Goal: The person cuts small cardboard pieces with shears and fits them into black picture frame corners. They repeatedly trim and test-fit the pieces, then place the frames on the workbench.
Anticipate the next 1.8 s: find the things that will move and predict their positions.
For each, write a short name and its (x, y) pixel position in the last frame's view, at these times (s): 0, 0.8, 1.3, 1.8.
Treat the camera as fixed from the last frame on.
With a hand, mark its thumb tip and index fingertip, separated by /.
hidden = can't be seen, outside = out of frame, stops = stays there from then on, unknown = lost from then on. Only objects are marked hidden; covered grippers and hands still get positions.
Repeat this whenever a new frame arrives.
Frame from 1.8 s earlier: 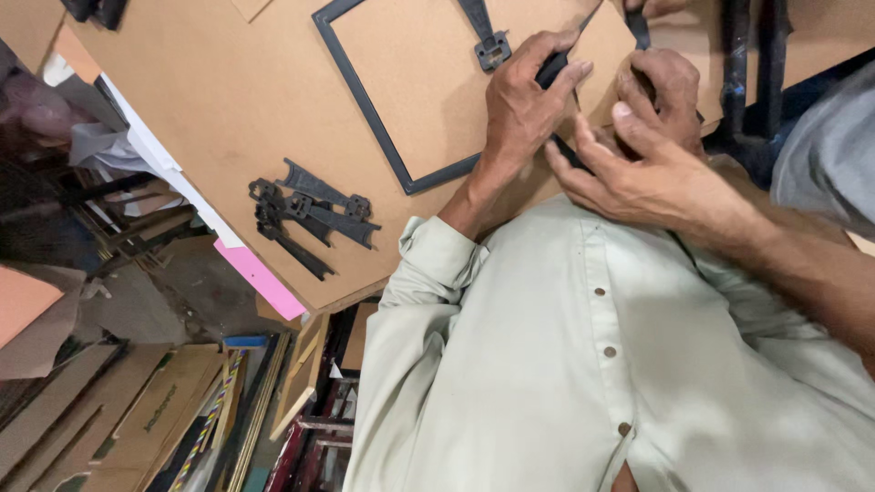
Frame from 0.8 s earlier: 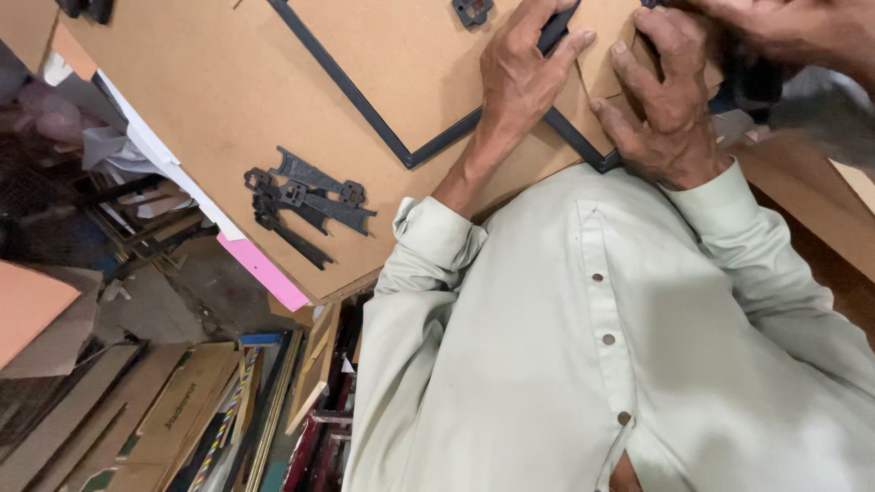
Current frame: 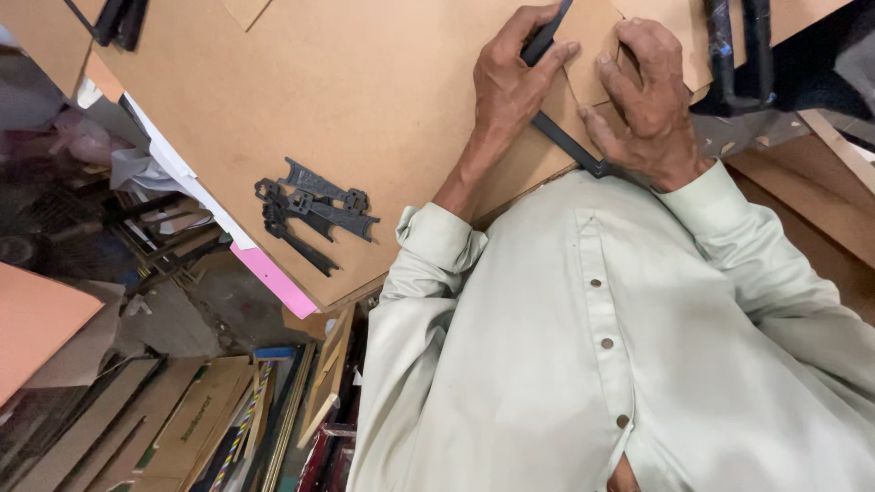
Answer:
left hand: (574, 47)/(557, 14) (540, 58)/(532, 43) (565, 65)/(551, 42) (577, 59)/(557, 35)

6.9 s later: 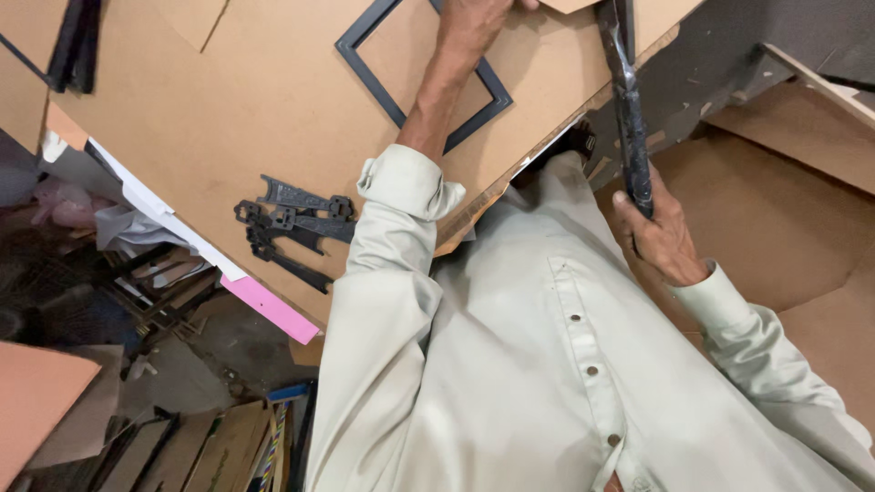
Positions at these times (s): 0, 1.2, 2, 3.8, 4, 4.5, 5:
tapered brown cardboard piece: (567, 4) (419, 20) (424, 9) (413, 21) stops
large black-handled shears: (623, 68) outside stops
left hand: outside (439, 67)/(385, 35) (440, 58)/(394, 21) (381, 13)/outside (340, 30)/(317, 10) (318, 81)/(301, 69) (430, 167)/(402, 152)
right hand: (618, 197)/(632, 152) (520, 55)/(506, 14) outside outside outside (565, 75)/(560, 35) (518, 146)/(519, 80)

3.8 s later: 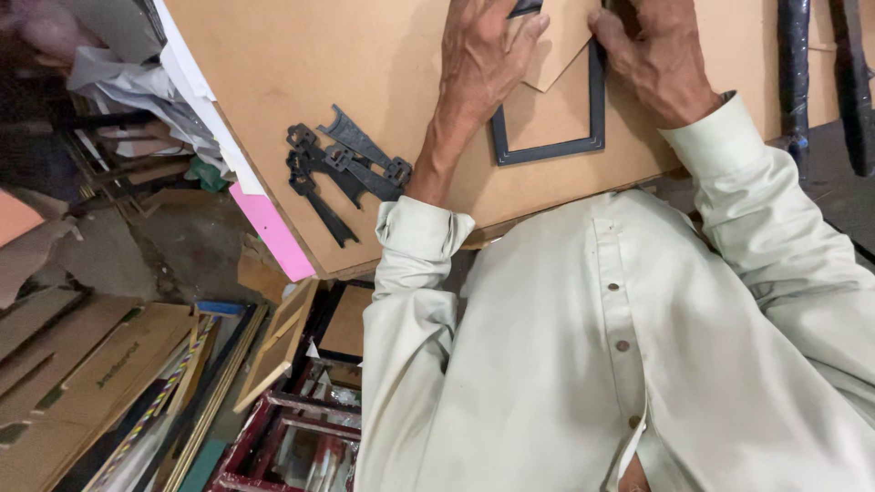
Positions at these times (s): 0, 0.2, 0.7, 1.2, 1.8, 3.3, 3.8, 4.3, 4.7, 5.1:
small black picture frame: (550, 79) (550, 79) (550, 79) (550, 79) (553, 80) (692, 32) outside outside outside outside
tapered brown cardboard piece: (562, 38) (562, 35) (562, 35) (562, 35) (562, 35) (630, 18) outside outside outside outside
left hand: (537, 16)/outside (492, 14)/outside (444, 52)/(433, 33) (507, 178)/(484, 152) (514, 168)/(507, 142) outside outside outside outside outside
right hand: (616, 17)/(625, 12) (701, 5)/(708, 1) (671, 153)/(691, 119) (598, 195)/(626, 136) (614, 133)/(608, 108) outside (740, 117)/(750, 98) (687, 118)/(696, 98) stops

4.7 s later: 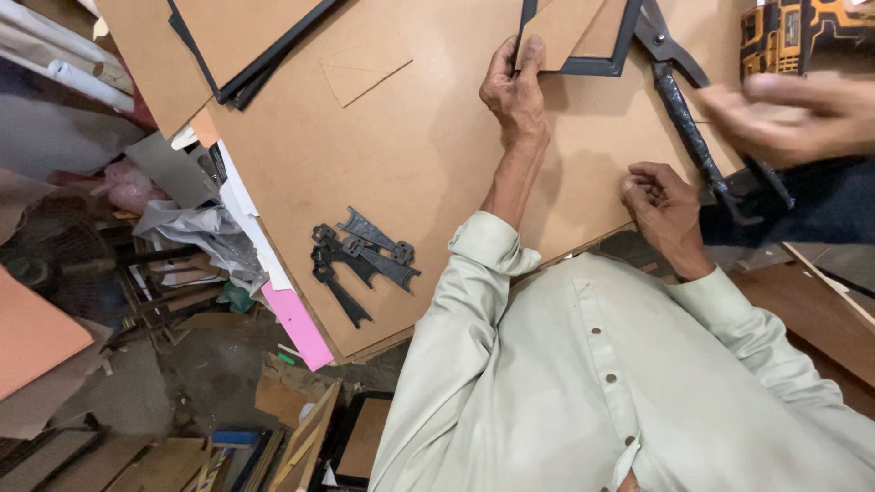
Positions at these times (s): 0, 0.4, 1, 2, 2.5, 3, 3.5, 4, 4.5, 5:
small black picture frame: (580, 19) (592, 32) (617, 49) hidden hidden hidden hidden hidden hidden hidden
tapered brown cardboard piece: (561, 25) (569, 36) (597, 50) hidden hidden hidden hidden hidden hidden hidden
left hand: (533, 40)/(530, 33) (545, 43)/(540, 41) (574, 40)/(569, 37) (614, 54)/(608, 79) (631, 130)/(606, 114) (813, 435)/(850, 395) outside outside (502, 357)/(474, 320) (450, 304)/(434, 281)
right hand: (627, 185)/(630, 170) (626, 188)/(629, 175) (630, 193)/(630, 179) (628, 192)/(635, 180) (634, 201)/(633, 179) (631, 210)/(631, 185) (568, 306)/(568, 287) (547, 342)/(547, 325) (547, 323)/(543, 311) (635, 211)/(644, 194)

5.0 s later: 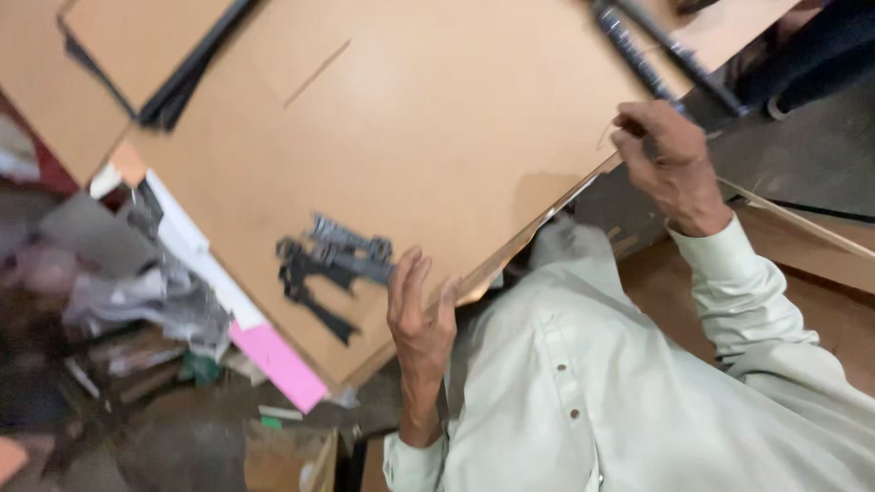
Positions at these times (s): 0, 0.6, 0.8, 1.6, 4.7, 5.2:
left hand: (449, 277)/(426, 256) (496, 103)/(463, 91) (483, 109)/(456, 107) (486, 107)/(466, 103) (339, 217)/(313, 221) (279, 236)/(257, 235)
right hand: (616, 134)/(622, 111) (655, 89)/(656, 32) (642, 90)/(642, 41) (632, 60)/(627, 14) (444, 10)/outside (507, 204)/(498, 189)

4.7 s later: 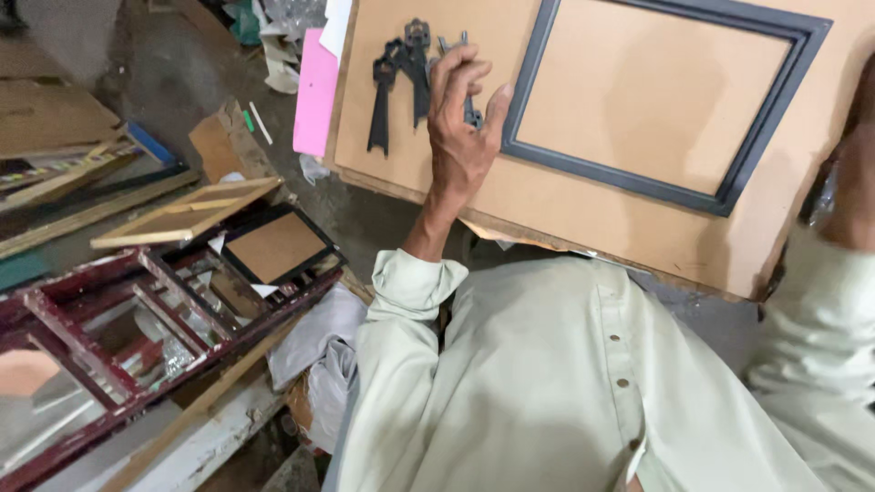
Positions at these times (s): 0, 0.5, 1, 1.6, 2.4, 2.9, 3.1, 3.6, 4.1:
small black picture frame: hidden hidden hidden outside outside (587, 107) (583, 84) (575, 47) (571, 34)
tapered brown cardboard piece: hidden hidden hidden outside outside (560, 112) (553, 92) (549, 41) hidden
left hand: (503, 89)/(486, 67) (441, 36)/(428, 13) (570, 221)/(586, 199) (634, 311)/(656, 301) (501, 101)/(495, 76) (534, 107)/(539, 82) (531, 87)/(535, 61) (549, 18)/(524, 21) (554, 45)/outside
right hand: (818, 56)/(850, 24) (604, 238)/(615, 221) (595, 268)/(609, 234) (616, 298)/(640, 265) (579, 173)/(574, 159) (569, 243)/(567, 230) (594, 283)/(600, 265) (595, 278)/(609, 259) (596, 281)/(609, 259)

